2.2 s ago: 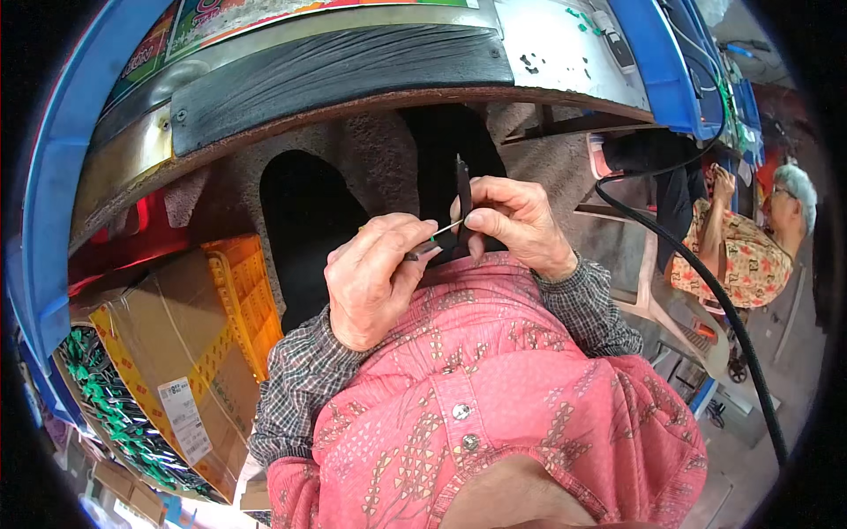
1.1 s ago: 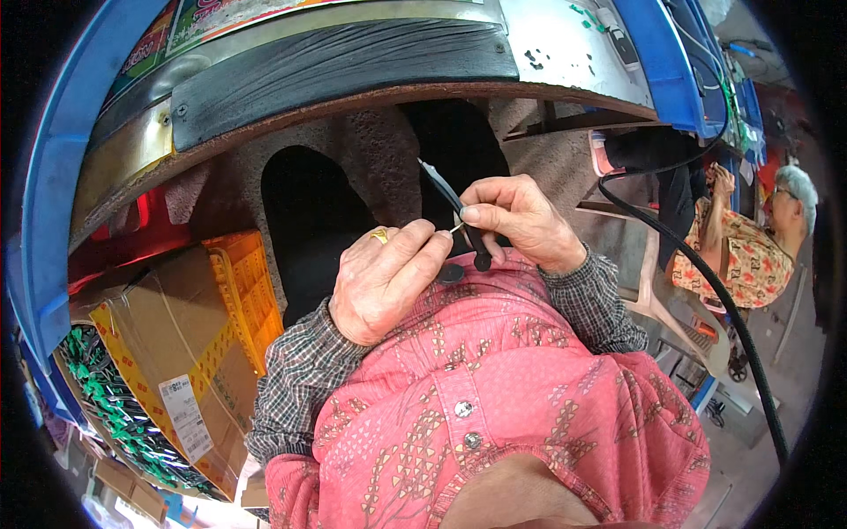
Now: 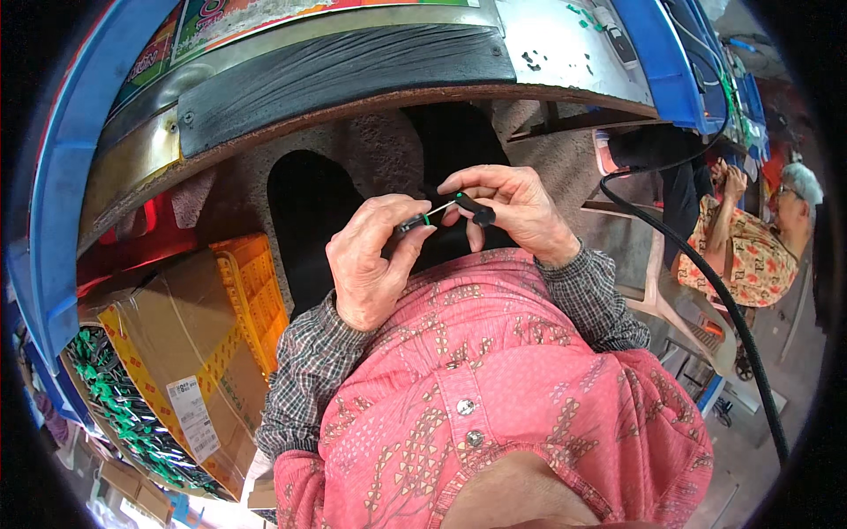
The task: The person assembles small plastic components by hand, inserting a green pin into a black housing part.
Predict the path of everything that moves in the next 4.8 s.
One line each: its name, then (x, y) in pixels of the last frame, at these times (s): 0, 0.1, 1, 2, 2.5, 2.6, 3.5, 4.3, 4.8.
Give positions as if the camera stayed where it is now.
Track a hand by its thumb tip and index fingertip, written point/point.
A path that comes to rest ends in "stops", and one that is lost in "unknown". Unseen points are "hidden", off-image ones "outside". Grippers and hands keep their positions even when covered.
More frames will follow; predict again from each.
black drawing compass with green thumbwheel: (438, 212) (433, 208) (421, 207) (425, 199) (435, 198) (435, 198) (429, 205) (425, 207) (422, 210)
left hand: (425, 232)/(420, 210) (422, 230)/(419, 205) (400, 203)/(418, 190) (421, 207)/(413, 177) (403, 197)/(404, 159) (413, 193)/(403, 150) (416, 194)/(387, 121) (407, 179)/(379, 120) (391, 177)/(370, 127)
right hand: (466, 199)/(444, 189) (461, 202)/(444, 190) (462, 188)/(448, 190) (428, 272)/(455, 135) (435, 244)/(456, 149) (435, 245)/(453, 149) (437, 254)/(447, 154) (436, 251)/(440, 159) (436, 254)/(433, 171)

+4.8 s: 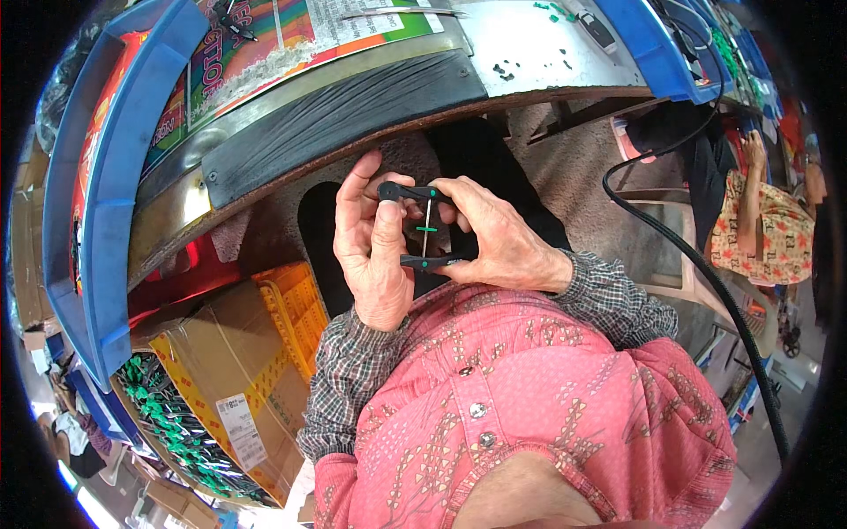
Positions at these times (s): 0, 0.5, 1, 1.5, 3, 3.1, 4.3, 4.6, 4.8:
black drawing compass with green thumbwheel: (426, 229) (425, 232) (423, 232) (423, 234) (417, 241) (417, 241) (411, 243) (412, 252) (417, 249)
left hand: (390, 204)/(369, 162) (389, 207)/(370, 163) (381, 208)/(366, 165) (381, 205)/(366, 165) (375, 201)/(369, 169) (375, 201)/(369, 170) (372, 196)/(368, 168) (379, 200)/(370, 172) (388, 214)/(378, 174)
right hand: (448, 266)/(434, 191) (447, 269)/(431, 196) (443, 265)/(429, 191) (446, 268)/(430, 200) (443, 267)/(426, 217) (443, 267)/(426, 218) (425, 273)/(421, 233) (429, 273)/(434, 256) (433, 254)/(434, 256)

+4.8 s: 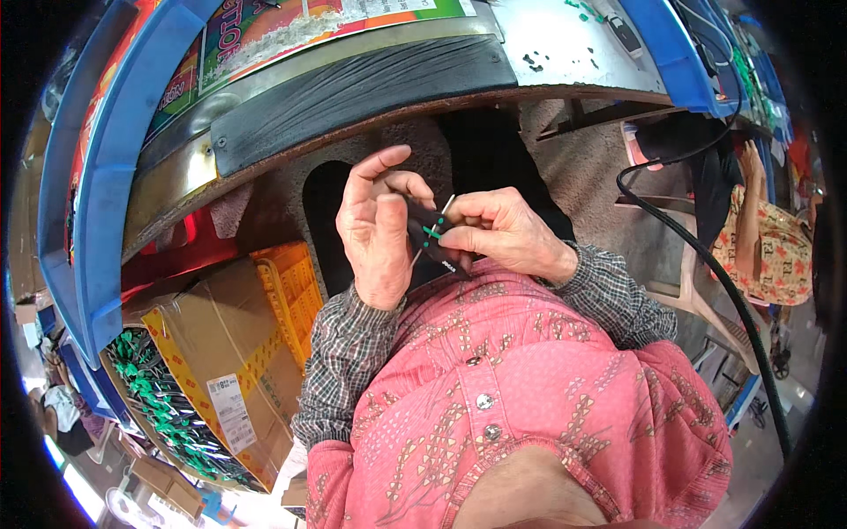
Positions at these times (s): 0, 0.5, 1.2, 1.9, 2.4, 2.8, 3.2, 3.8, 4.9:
black drawing compass with green thumbwheel: (431, 234) (430, 216) (424, 225) (428, 221) (425, 219) (421, 220) (418, 222) (440, 210) (438, 199)
left hand: (407, 195)/(397, 154) (420, 217)/(415, 192) (410, 216)/(392, 183) (414, 213)/(398, 182) (408, 202)/(398, 176) (396, 187)/(400, 183) (394, 191)/(399, 187) (423, 224)/(422, 199) (417, 219)/(415, 196)
right hand: (446, 240)/(446, 242) (448, 227)/(440, 225) (443, 236)/(439, 237) (440, 232)/(440, 236) (438, 231)/(437, 234) (435, 235)/(432, 235) (433, 238)/(429, 234) (442, 223)/(435, 198) (430, 214)/(436, 193)

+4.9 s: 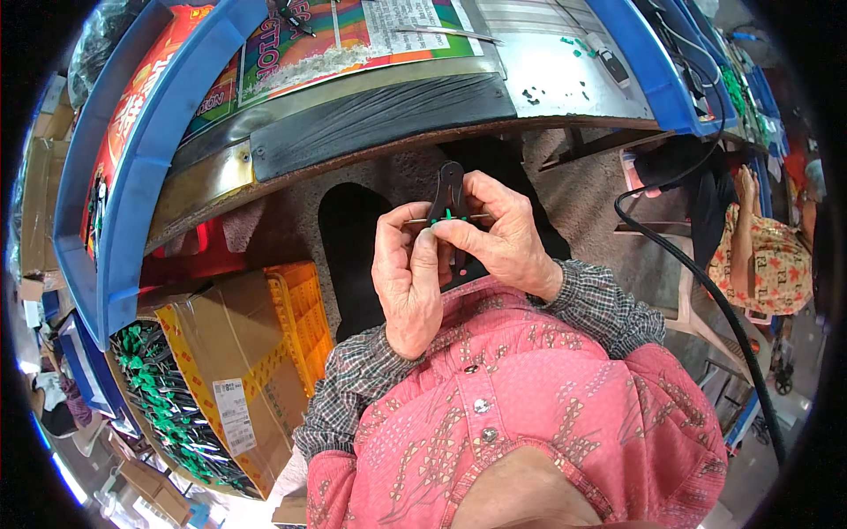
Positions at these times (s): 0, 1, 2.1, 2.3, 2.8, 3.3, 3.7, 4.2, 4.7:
black drawing compass with green thumbwheel: (447, 214) (450, 198) (452, 202) (449, 194) (450, 190) (454, 197) (457, 203) (457, 197) (452, 193)
right hand: (440, 227)/(445, 209) (440, 216)/(444, 205) (444, 209)/(453, 196) (444, 210)/(451, 202) (447, 211)/(453, 199) (447, 206)/(454, 198) (449, 212)/(455, 198) stops

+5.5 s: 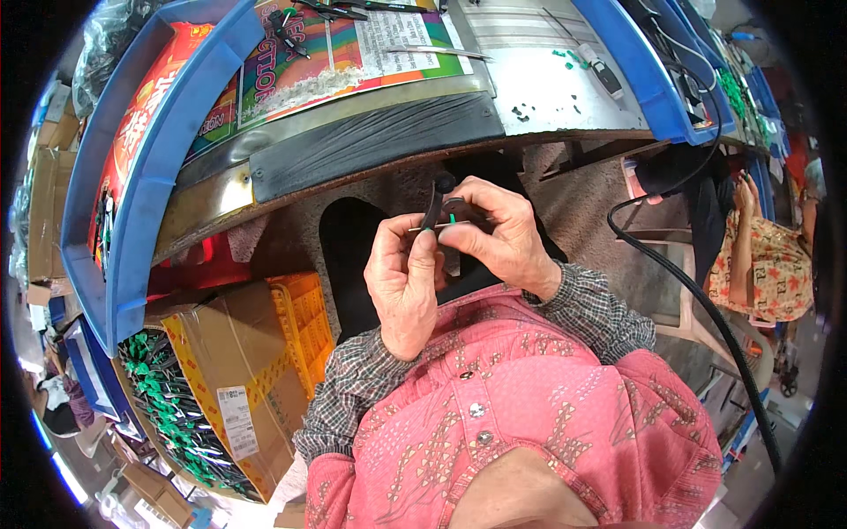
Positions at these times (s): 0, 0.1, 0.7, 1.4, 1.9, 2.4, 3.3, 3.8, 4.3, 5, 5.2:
right hand: (442, 233)/(447, 215) (443, 230)/(448, 214) (443, 230)/(447, 217) (443, 234)/(449, 218) (445, 234)/(450, 219) (444, 230)/(450, 215) (444, 233)/(451, 220) (444, 236)/(452, 221) (444, 238)/(451, 219) (453, 235)/(454, 222) (465, 233)/(460, 226)

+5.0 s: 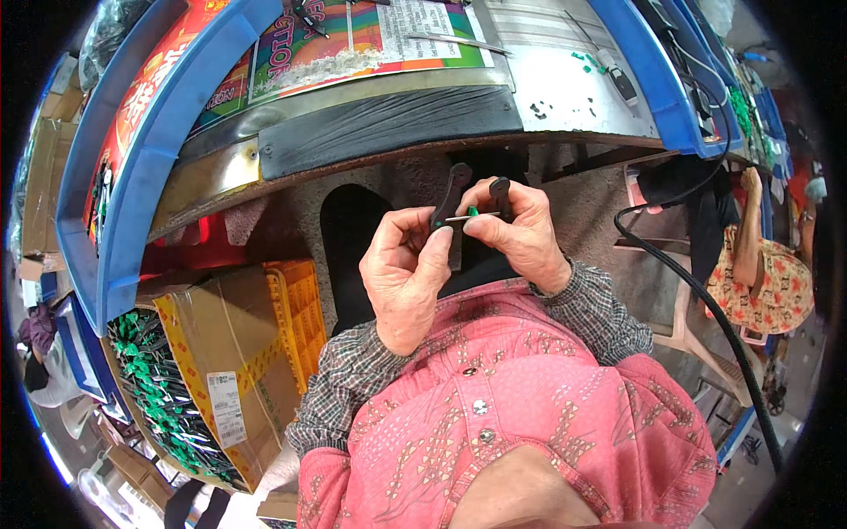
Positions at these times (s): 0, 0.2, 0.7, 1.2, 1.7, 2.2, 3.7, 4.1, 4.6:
black drawing compass with green thumbwheel: (470, 213) (477, 217) (486, 217) (493, 212) (492, 212) (490, 213) (481, 223) (475, 229) (466, 233)
left hand: (440, 232)/(431, 214) (450, 238)/(442, 218) (470, 238)/(464, 222) (478, 233)/(469, 217) (475, 233)/(466, 217) (477, 231)/(466, 217) (459, 234)/(452, 223) (463, 235)/(457, 218) (459, 235)/(458, 227)
right hand: (464, 226)/(466, 214) (477, 225)/(471, 218) (500, 219)/(483, 214) (501, 220)/(489, 215) (500, 220)/(483, 209) (506, 212)/(481, 209) (480, 234)/(477, 219) (475, 241)/(475, 229) (472, 245)/(471, 221)

